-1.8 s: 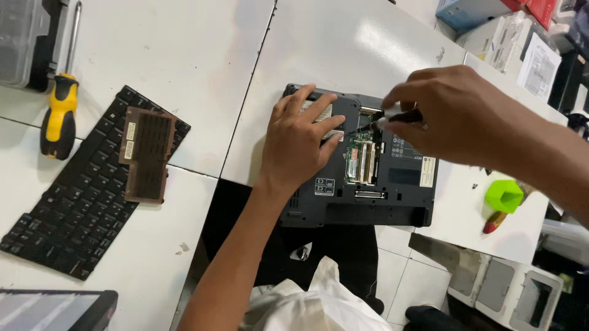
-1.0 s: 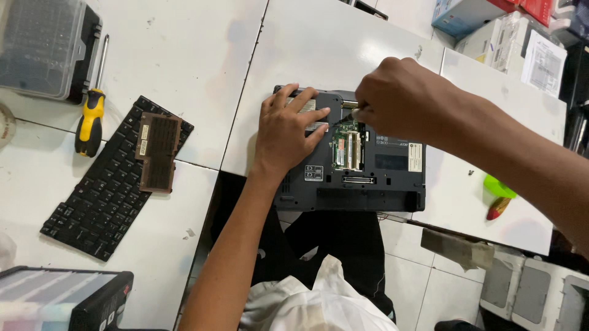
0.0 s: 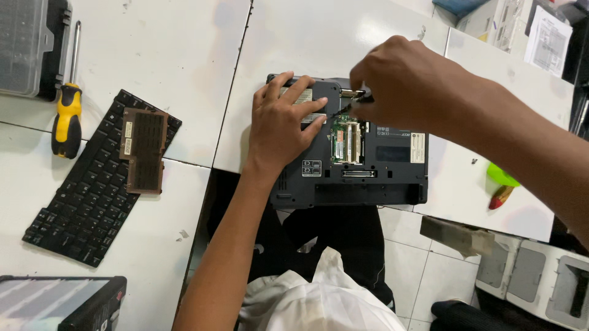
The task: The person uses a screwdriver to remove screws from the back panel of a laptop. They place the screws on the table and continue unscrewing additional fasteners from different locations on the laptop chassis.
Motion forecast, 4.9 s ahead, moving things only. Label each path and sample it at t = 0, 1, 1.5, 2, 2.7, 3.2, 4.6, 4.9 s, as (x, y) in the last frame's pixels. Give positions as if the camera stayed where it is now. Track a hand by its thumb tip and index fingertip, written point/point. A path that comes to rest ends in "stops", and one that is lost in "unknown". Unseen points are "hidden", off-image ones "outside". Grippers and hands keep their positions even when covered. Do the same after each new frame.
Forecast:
small black and silver precision screwdriver: (357, 103) (358, 111) (368, 113) (361, 110) (364, 128) (384, 139) (363, 101) (367, 99)
right hand: (353, 111)/(361, 95) (362, 114)/(413, 123) (375, 110)/(385, 127) (364, 97)/(396, 119) (383, 149)/(382, 146) (396, 157)/(402, 149) (378, 113)/(367, 111) (370, 101)/(368, 86)

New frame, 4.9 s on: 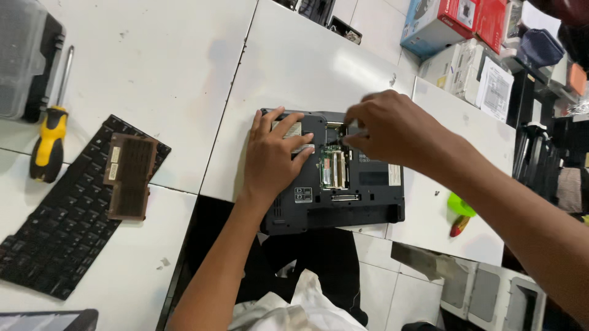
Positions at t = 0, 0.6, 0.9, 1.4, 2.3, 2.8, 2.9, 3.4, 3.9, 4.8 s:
small black and silver precision screwdriver: (348, 139) (351, 138) (355, 149) (354, 145) (348, 149) (349, 143) (348, 143) (340, 141) (334, 136) (341, 135)
left hand: (312, 149)/(310, 137) (301, 137)/(277, 99) (268, 126)/(256, 108) (270, 126)/(253, 111) (265, 127)/(261, 131) (264, 128)/(257, 130) (261, 130)/(257, 129) (261, 131)/(257, 133) (347, 140)/(324, 148) (329, 144)/(329, 116)
right hand: (350, 141)/(349, 128) (366, 146)/(365, 139) (361, 160)/(366, 153) (364, 156)/(363, 148) (362, 155)/(362, 154) (350, 141)/(377, 158) (369, 144)/(355, 147) (363, 123)/(367, 143) (345, 124)/(339, 109) (349, 130)/(348, 128)

